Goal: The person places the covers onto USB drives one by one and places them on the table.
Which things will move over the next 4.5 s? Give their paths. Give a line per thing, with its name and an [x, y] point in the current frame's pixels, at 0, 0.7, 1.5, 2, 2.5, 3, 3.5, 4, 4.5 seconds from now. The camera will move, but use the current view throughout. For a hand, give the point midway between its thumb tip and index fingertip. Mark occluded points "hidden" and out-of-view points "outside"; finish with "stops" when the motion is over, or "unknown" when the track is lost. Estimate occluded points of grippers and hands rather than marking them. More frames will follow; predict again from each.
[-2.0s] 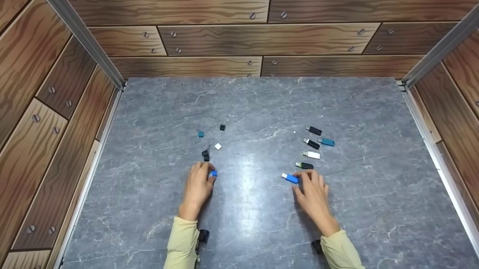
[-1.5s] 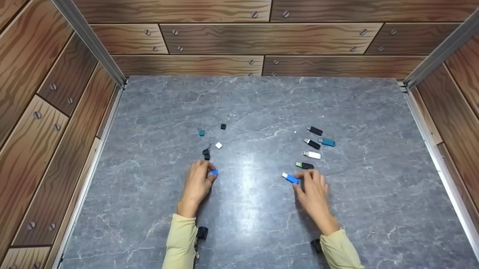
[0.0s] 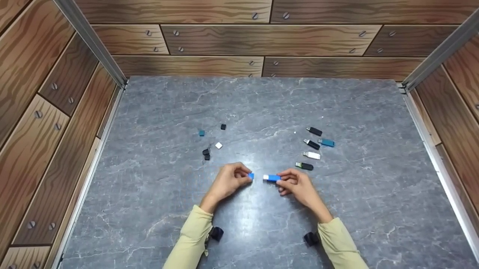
left hand: [258, 179] [264, 180] [265, 180] [266, 181] [263, 182] [263, 181] [239, 165] [214, 155] [212, 155]
right hand: [284, 181] [278, 180] [276, 181] [276, 180] [273, 183] [274, 183] [274, 181] [274, 178] [286, 173]

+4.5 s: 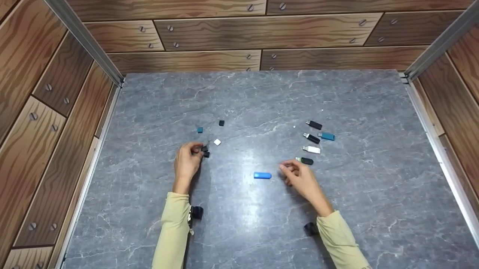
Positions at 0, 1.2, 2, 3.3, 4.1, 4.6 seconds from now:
black and green USB drive: [305, 161] [304, 160] [280, 158] [266, 162] stops
rounded black USB cap: [204, 149] [213, 150] [233, 154] [254, 161] stops
left hand: [211, 151] [221, 154] [240, 158] [261, 166] [262, 167] [265, 167]
right hand: [286, 168] [314, 165] [293, 163] [277, 166] stops

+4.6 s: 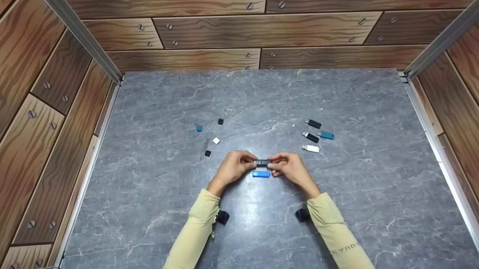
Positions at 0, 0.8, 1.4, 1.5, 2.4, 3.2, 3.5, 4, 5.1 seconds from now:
left hand: [264, 165] [261, 165] [261, 163] [260, 162] [216, 152] [216, 156] [217, 157] [217, 157] [222, 156]
right hand: [274, 166] [272, 167] [272, 166] [273, 165] [285, 156] [315, 142] [321, 140] stops

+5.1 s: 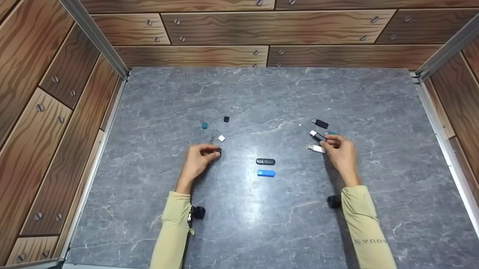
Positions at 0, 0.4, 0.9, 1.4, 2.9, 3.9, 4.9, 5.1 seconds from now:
black USB drive: [318, 136] [309, 137] [283, 146] [272, 153] [268, 157] [268, 154] stops
square black USB cap: [219, 150] [225, 151] [236, 153] [245, 158] [260, 157] [260, 154] stops
left hand: [227, 154] [232, 154] [243, 157] [252, 162] [266, 161] [268, 158] [266, 153] [266, 153]
right hand: [328, 143] [319, 143] [296, 151] [285, 158] [279, 161] [281, 158] [278, 154] [278, 154]

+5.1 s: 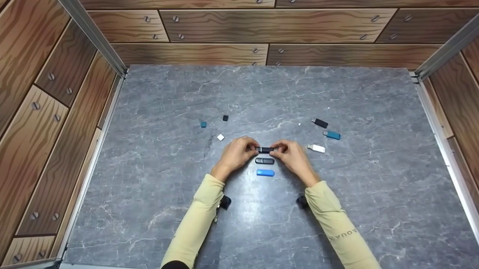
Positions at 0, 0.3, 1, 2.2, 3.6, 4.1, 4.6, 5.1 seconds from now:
white USB drive: [317, 148] [317, 148] [317, 148] [317, 148] [317, 148] [316, 148] [313, 148] [298, 150]
white USB cap: [220, 137] [220, 137] [220, 137] [220, 137] [222, 138] [221, 138] [226, 139] [235, 143]
left hand: [265, 152] [264, 153] [252, 149] [228, 140] [229, 144] [229, 143] [233, 145] [242, 148]
right hand: [277, 153] [277, 154] [285, 152] [299, 155] [326, 154] [325, 154] [322, 153] [307, 154]

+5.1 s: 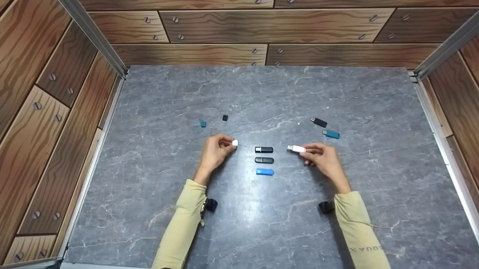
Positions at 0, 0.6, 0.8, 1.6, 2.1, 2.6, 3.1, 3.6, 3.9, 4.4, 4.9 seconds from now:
white USB drive: [297, 149] [285, 151] [281, 152] [271, 154] stops
white USB cap: [235, 143] [244, 148] [247, 149] [256, 154] [259, 154] stops
left hand: [242, 147] [250, 153] [253, 154] [261, 159] [264, 159] stops
right hand: [307, 154] [296, 155] [291, 157] [282, 158] [281, 160] stops

